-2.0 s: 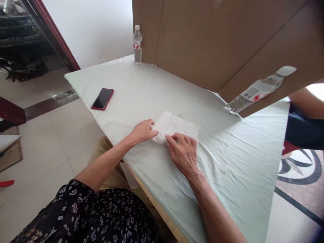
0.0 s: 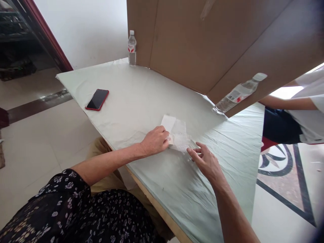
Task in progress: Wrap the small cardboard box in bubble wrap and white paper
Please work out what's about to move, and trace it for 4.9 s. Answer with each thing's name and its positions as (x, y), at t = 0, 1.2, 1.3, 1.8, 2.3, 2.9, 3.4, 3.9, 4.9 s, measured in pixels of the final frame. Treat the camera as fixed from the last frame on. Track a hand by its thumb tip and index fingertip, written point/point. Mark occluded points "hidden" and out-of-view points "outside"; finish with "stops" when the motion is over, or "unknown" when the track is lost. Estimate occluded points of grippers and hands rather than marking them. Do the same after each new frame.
translucent white bubble wrap sheet: (176, 134) (177, 134) (177, 133) (172, 126) (171, 128) (172, 129) (174, 131) (174, 129) (173, 141)
left hand: (166, 139)/(165, 140) (167, 140)/(167, 139) (167, 140)/(168, 138) (168, 140)/(169, 139) (166, 140)/(169, 130) (168, 139)/(169, 128) (169, 140)/(173, 127) (169, 141)/(175, 136) (169, 139)/(168, 133)
right hand: (188, 146)/(193, 142) (178, 136)/(184, 129) (177, 135)/(182, 128) (170, 133)/(176, 126) (169, 142)/(171, 126) (180, 136)/(184, 129) (172, 124)/(175, 122) (173, 123)/(174, 125) (171, 139)/(170, 138)

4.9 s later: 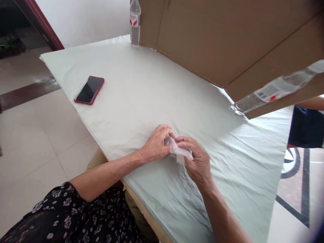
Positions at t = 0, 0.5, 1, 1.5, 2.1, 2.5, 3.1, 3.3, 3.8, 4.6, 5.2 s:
translucent white bubble wrap sheet: (179, 151) (177, 147) (176, 141) (175, 142) (175, 142) (176, 141) (175, 141) (175, 142) (172, 144) (173, 143) (174, 141)
left hand: (175, 146)/(175, 138) (165, 151)/(177, 138) (173, 149)/(180, 133) (175, 150)/(176, 126) (174, 151)/(176, 126) (173, 151)/(177, 126) (174, 148)/(181, 136) (174, 149)/(182, 137) (173, 143)/(177, 138) (173, 137)/(176, 137) (169, 140)/(174, 128)
right hand: (178, 148)/(176, 146) (178, 149)/(176, 143) (183, 141)/(176, 138) (187, 142)/(185, 136) (184, 142)/(179, 137) (185, 142)/(183, 133) (178, 144)/(186, 130) (185, 139)/(188, 127) (180, 135)/(180, 132) (177, 148)/(188, 130) (170, 146)/(176, 135)

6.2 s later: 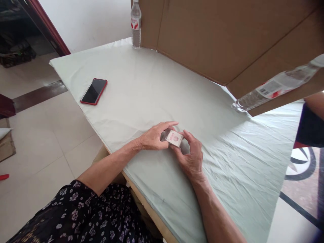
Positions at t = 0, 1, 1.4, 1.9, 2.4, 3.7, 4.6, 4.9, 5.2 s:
translucent white bubble wrap sheet: (174, 138) (173, 139) (173, 139) (172, 138) (171, 137) (181, 143) (179, 131) stops
small cardboard box with red print: (175, 138) (174, 140) (173, 140) (166, 139) (164, 138) (167, 155) (172, 148) (175, 143) (178, 144)
left hand: (166, 143)/(179, 124) (165, 144)/(177, 123) (165, 144)/(176, 123) (165, 144)/(179, 125) (166, 145)/(178, 124) (173, 142)/(176, 136) (169, 135)/(168, 135) (154, 126)/(154, 127) (158, 125)/(162, 119)
right hand: (172, 144)/(183, 130) (173, 145)/(179, 133) (179, 143)/(180, 136) (178, 139)/(174, 139) (176, 138)/(173, 137) (199, 101)/(196, 105) (191, 132)/(190, 138) (197, 136)/(200, 142) (199, 131)/(200, 132)

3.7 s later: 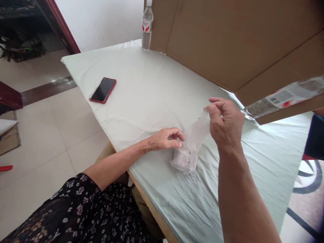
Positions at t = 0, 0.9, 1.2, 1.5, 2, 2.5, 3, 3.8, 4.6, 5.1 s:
translucent white bubble wrap sheet: (189, 146) (187, 135) (186, 135) (186, 137) (184, 150) (184, 148) (180, 141) (179, 144) stops
small cardboard box with red print: (182, 159) (185, 151) (185, 147) (191, 148) (187, 151) (200, 147) (237, 160) (237, 160) (178, 145) (180, 145)
left hand: (181, 145)/(184, 139) (176, 138)/(175, 137) (161, 128)/(161, 129) (166, 127)/(170, 122) (176, 141)/(181, 137) (163, 133)/(165, 134) (159, 126)/(163, 125) (158, 146)/(171, 132) stops
right hand: (211, 106)/(206, 110) (200, 137)/(198, 143) (204, 141)/(206, 147) (208, 136)/(208, 137) (190, 169)/(186, 172) (194, 146)/(197, 135) (208, 147)/(216, 136) (196, 150)/(198, 139) (178, 147)/(181, 134) (179, 148)/(181, 133)

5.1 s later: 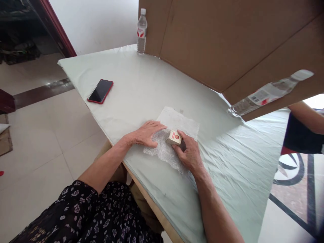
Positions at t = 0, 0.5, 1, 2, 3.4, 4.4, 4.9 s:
translucent white bubble wrap sheet: (173, 140) (173, 140) (178, 133) (177, 131) (176, 134) (175, 130) (175, 131)
small cardboard box with red print: (174, 138) (177, 140) (182, 139) (179, 140) (175, 144) hidden hidden
left hand: (156, 144)/(168, 129) (154, 152)/(162, 149) (170, 138)/(170, 139) (173, 137)/(171, 136) (169, 136)/(169, 137) (154, 132)/(156, 126) (160, 134)/(156, 129)
right hand: (174, 144)/(176, 130) (176, 144)/(179, 132) (181, 143)/(181, 133) (181, 139)/(182, 142) (184, 138)/(184, 139) (173, 142)/(167, 138) (171, 142)/(167, 141)

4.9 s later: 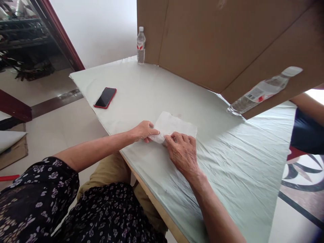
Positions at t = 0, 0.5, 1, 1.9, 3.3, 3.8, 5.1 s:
translucent white bubble wrap sheet: (174, 130) (176, 129) (180, 129) (183, 136) (180, 133) (183, 135) (182, 135)
left hand: (159, 134)/(156, 130) (163, 134)/(160, 131) (168, 134)/(169, 134) (170, 140)/(172, 141) (173, 143)/(174, 143) stops
right hand: (170, 140)/(167, 140) (171, 140)/(167, 139) (171, 144)/(168, 142) (188, 148)/(199, 142) (179, 135)/(189, 130) (182, 140)/(192, 133) (182, 142)/(189, 138)

